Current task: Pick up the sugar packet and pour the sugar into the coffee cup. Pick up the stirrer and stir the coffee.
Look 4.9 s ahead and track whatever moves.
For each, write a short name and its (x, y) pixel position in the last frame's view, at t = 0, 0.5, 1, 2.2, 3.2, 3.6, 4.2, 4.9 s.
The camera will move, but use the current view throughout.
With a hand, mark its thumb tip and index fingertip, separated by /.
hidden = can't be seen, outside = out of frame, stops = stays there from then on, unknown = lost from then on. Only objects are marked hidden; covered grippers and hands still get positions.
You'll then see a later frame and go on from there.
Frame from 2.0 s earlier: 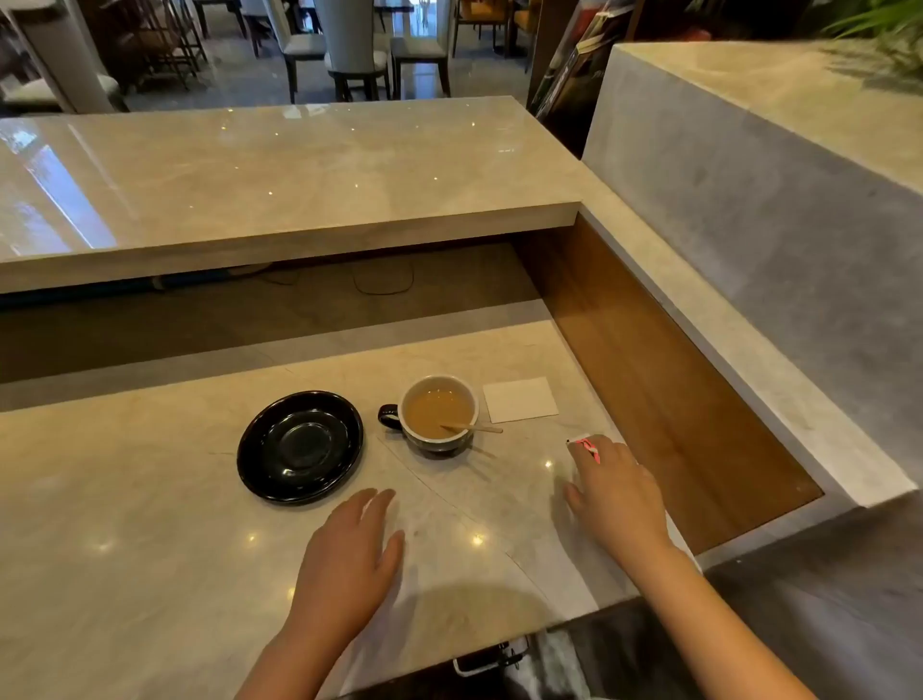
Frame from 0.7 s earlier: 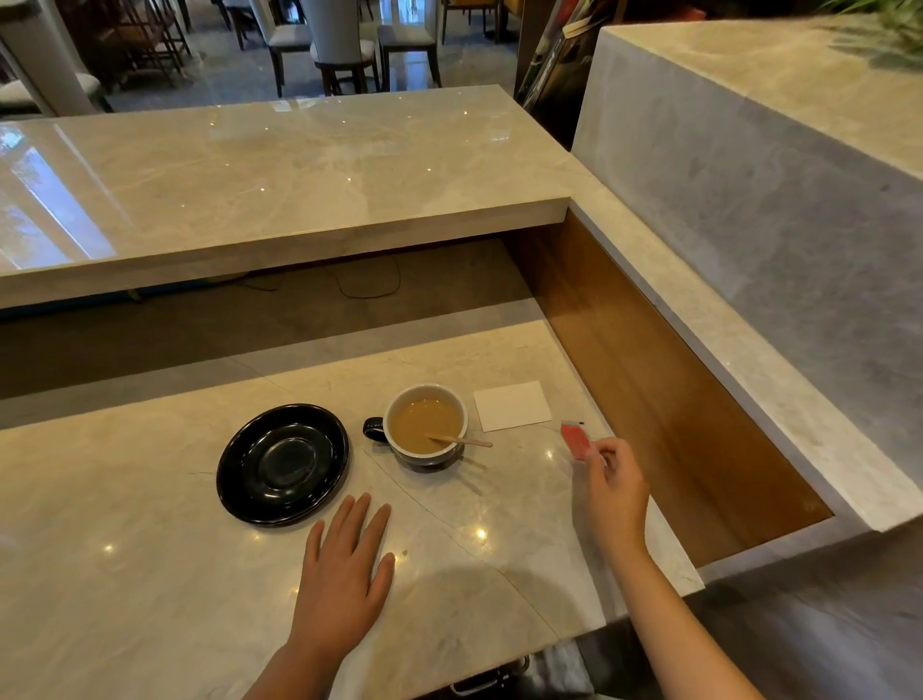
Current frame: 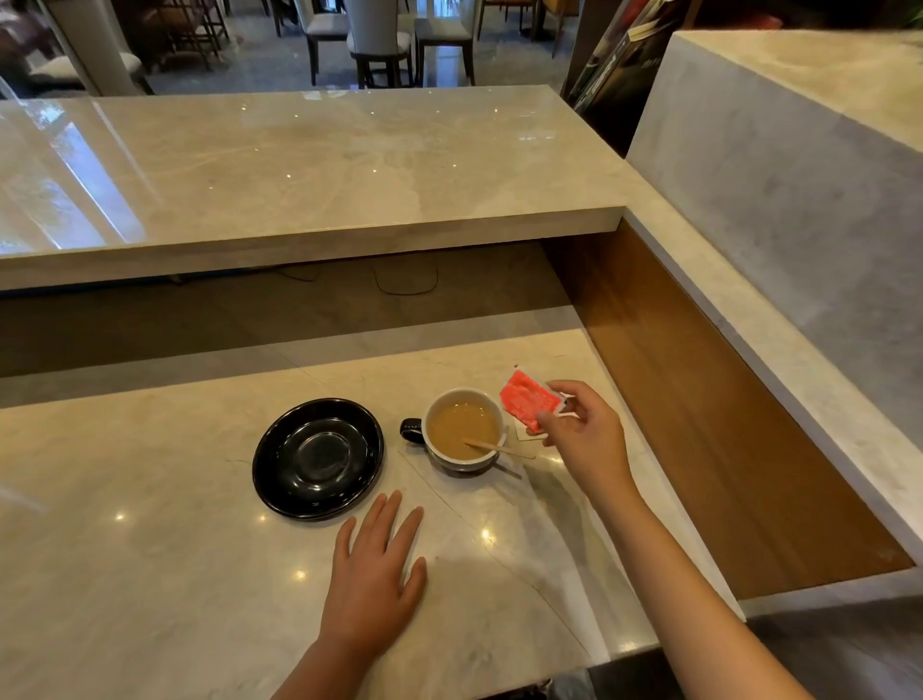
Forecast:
red sugar packet: (529, 400) (481, 391) (526, 386) hidden (618, 490) stops
wooden stirrer: (499, 449) (499, 449) (499, 449) (499, 449) (499, 449) (481, 421) (503, 426) (505, 416)
right hand: (538, 411)/(542, 385) (495, 395)/(491, 366) (533, 398)/(538, 385) (640, 498)/(644, 476) (521, 464)/(533, 434) (503, 403)/(496, 397) (527, 418)/(520, 409) (535, 418)/(526, 410)

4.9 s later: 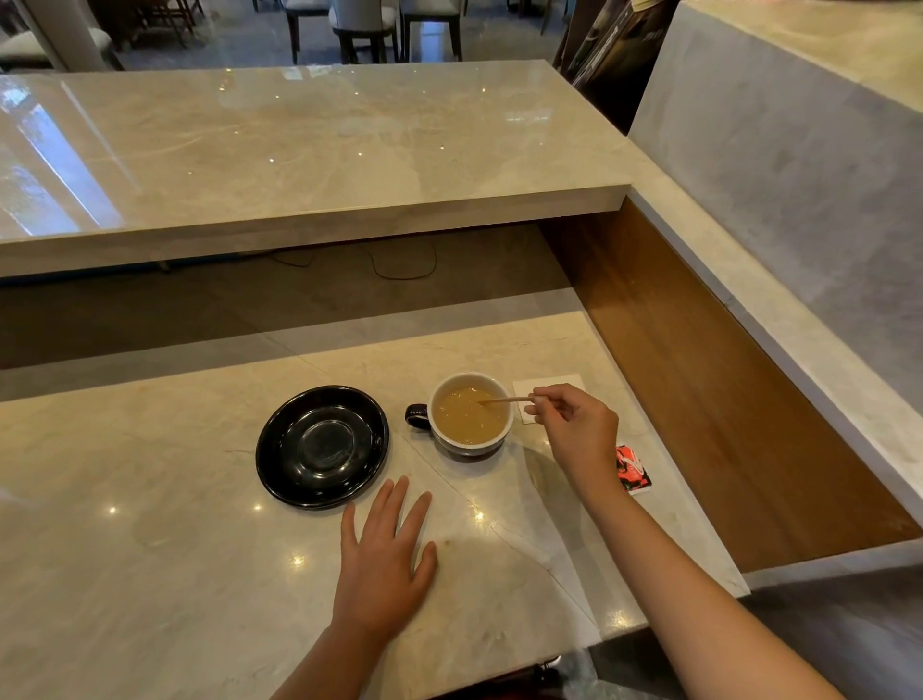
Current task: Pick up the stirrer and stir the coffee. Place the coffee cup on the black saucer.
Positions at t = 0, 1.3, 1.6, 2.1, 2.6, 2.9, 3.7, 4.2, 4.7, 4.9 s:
wooden stirrer: (511, 400) (499, 431) (486, 406) (511, 420) (489, 401) (516, 412) (555, 417) (588, 390) (568, 419) (564, 419)
right hand: (543, 401)/(534, 393) (527, 424)/(517, 421) (516, 401)/(507, 396) (535, 408)/(528, 406) (519, 398)/(513, 392) (538, 407)/(532, 405) (610, 406)/(602, 407) (616, 406)/(609, 395) (592, 488)/(586, 455) (591, 497)/(584, 468)

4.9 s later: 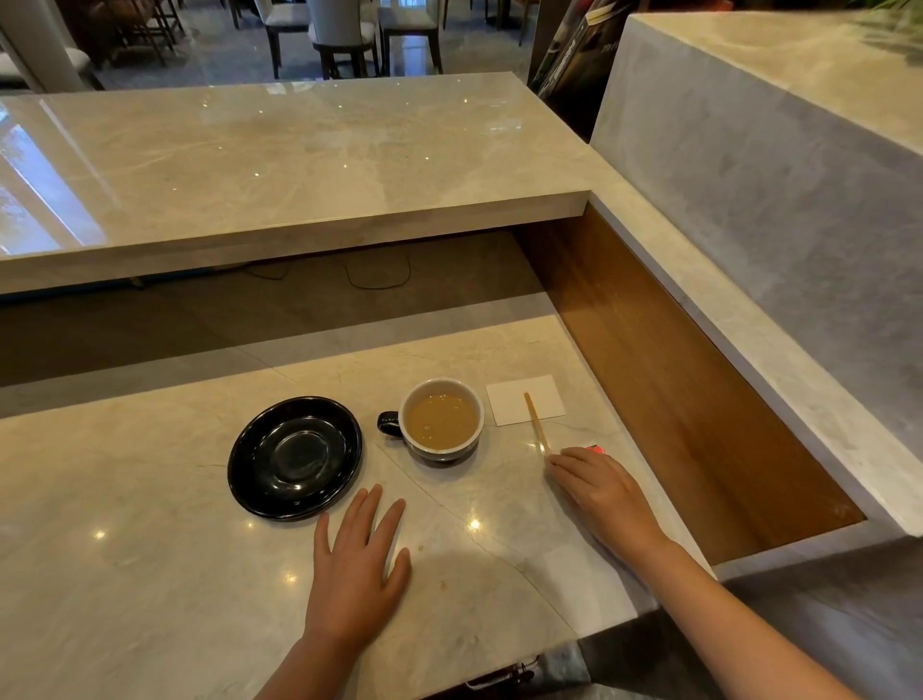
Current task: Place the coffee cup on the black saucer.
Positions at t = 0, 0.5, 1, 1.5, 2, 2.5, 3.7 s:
black and white coffee cup: (441, 420) (441, 420) (441, 420) (433, 420) (417, 424) (303, 416) (275, 445)
right hand: (563, 497)/(554, 468) (543, 474)/(542, 465) (424, 460)/(431, 373) (420, 461)/(415, 384) (398, 463)/(400, 388) (285, 465)/(280, 383) (279, 487)/(252, 413)

